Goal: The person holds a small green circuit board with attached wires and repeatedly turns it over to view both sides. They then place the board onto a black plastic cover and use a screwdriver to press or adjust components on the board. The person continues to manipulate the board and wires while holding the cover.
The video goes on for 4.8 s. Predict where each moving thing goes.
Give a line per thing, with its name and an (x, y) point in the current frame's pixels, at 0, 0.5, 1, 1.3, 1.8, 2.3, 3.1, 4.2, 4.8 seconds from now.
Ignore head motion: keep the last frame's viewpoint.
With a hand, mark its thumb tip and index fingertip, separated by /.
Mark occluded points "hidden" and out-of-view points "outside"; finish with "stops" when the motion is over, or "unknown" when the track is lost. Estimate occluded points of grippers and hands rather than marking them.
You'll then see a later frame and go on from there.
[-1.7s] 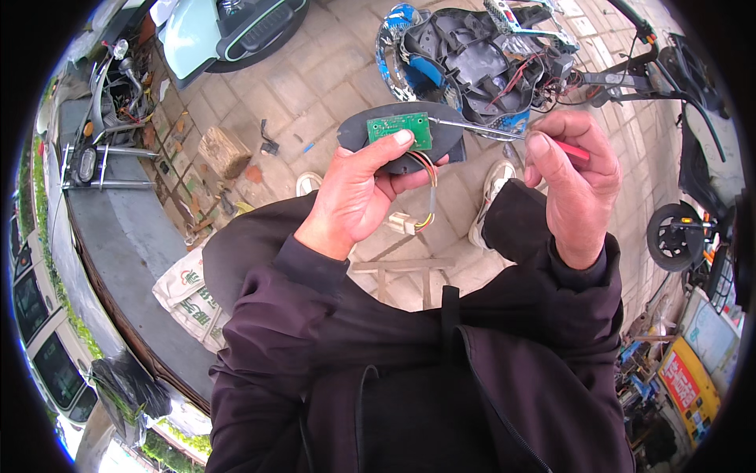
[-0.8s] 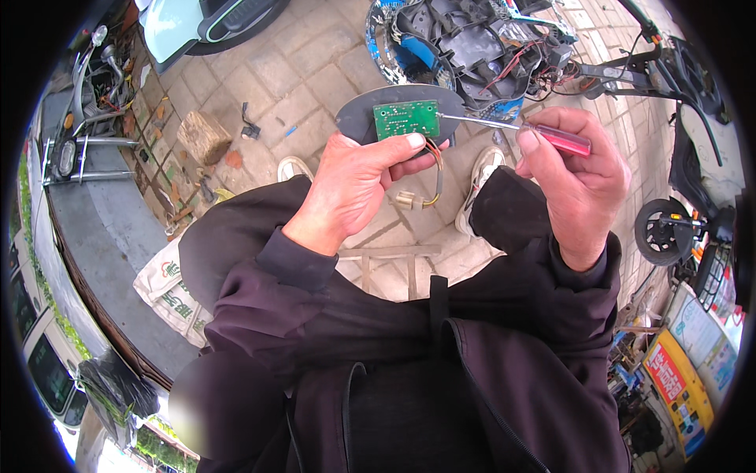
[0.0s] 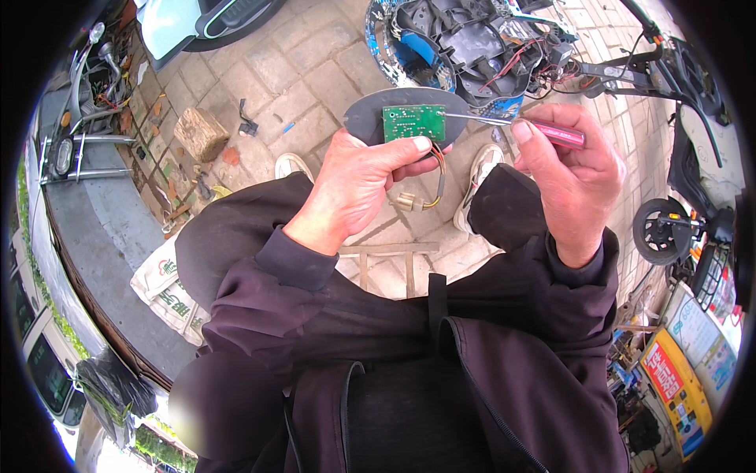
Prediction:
black oval cover with green circuit board and wires: (411, 122) (412, 125) (414, 127) (413, 127) (412, 129) (410, 128) (408, 128) (400, 108) (416, 111)
red-handled screwdriver: (514, 124) (510, 126) (504, 131) (498, 125) (509, 133) (512, 135) (491, 128) (528, 100) hidden
right hand: (518, 124)/(529, 119) (513, 127)/(528, 123) (501, 133)/(519, 127) (501, 134)/(513, 114) (501, 138)/(521, 122) (503, 135)/(517, 126) (490, 135)/(510, 130) (577, 110)/(555, 88) (481, 100)/(476, 108)

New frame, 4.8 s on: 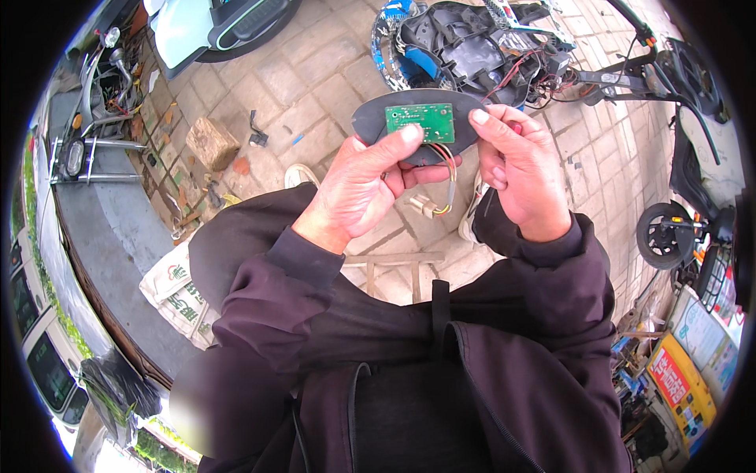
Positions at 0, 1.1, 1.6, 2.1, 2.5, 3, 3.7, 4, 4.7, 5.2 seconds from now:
black oval cover with green circuit board and wires: (419, 123) (507, 89) (511, 116) (465, 138) (443, 197) (443, 196) (441, 198) (427, 181) (420, 155) (412, 143)
red-handled screwdriver: hidden hidden hidden hidden (519, 150) (502, 145) (497, 141) (570, 153) (498, 153) (495, 147)
left hand: (400, 115)/(434, 111) (367, 137)/(399, 62) (270, 143)/(291, 32) (341, 98)/(397, 119) (432, 178)/(441, 186) (446, 203)/(444, 200) (450, 202)/(450, 194) (436, 179)/(436, 183) (428, 171)/(411, 164) (421, 157)/(402, 168)
right hand: (479, 112)/(475, 119) (565, 99)/(556, 100) (557, 111)/(544, 107) (526, 114)/(522, 117) (483, 155)/(481, 164) (466, 147)/(465, 154) (463, 141)/(459, 148) (576, 99)/(551, 103) (515, 158)/(523, 148) (507, 156)/(515, 143)

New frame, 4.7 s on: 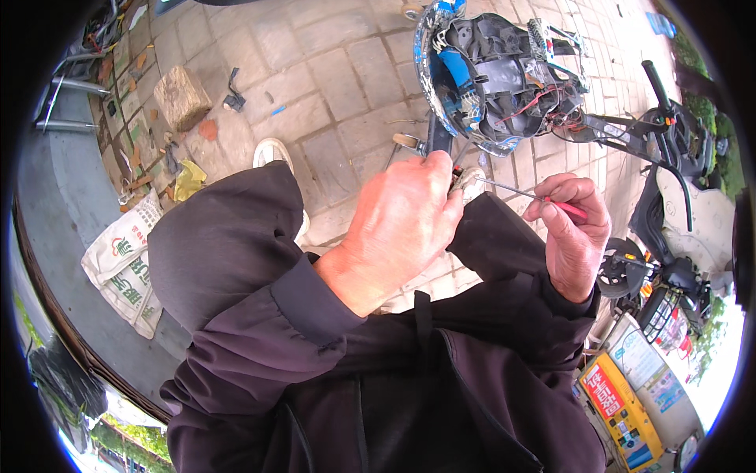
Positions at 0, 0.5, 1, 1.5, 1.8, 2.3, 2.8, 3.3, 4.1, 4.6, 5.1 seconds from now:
black oval cover with green circuit board and wires: (450, 175) (447, 161) (448, 163) (445, 164) (445, 167) (442, 164) (441, 165) (439, 167) (461, 203) (461, 205) (496, 158)
red-handled screwdriver: (532, 196) (532, 191) (525, 196) (519, 194) (515, 199) (510, 197) (509, 198) (507, 193) (520, 194) (528, 194) hidden
left hand: (454, 194)/(439, 182) (454, 179)/(429, 185) (450, 184)/(426, 183) (446, 184)/(433, 187) (445, 185)/(426, 188) (449, 184)/(435, 183) (448, 185)/(434, 187) (444, 185)/(432, 188) (477, 202)/(474, 195) (484, 191)/(477, 193) (479, 159)/(484, 166)
right hand: (548, 208)/(556, 200) (542, 204)/(550, 193) (524, 208)/(540, 199) (517, 207)/(532, 198) (516, 207)/(529, 195) (504, 206)/(522, 195) (508, 208)/(525, 196) (513, 197)/(516, 196) (547, 175)/(542, 157) (499, 190)/(490, 162) (529, 164)/(522, 147)

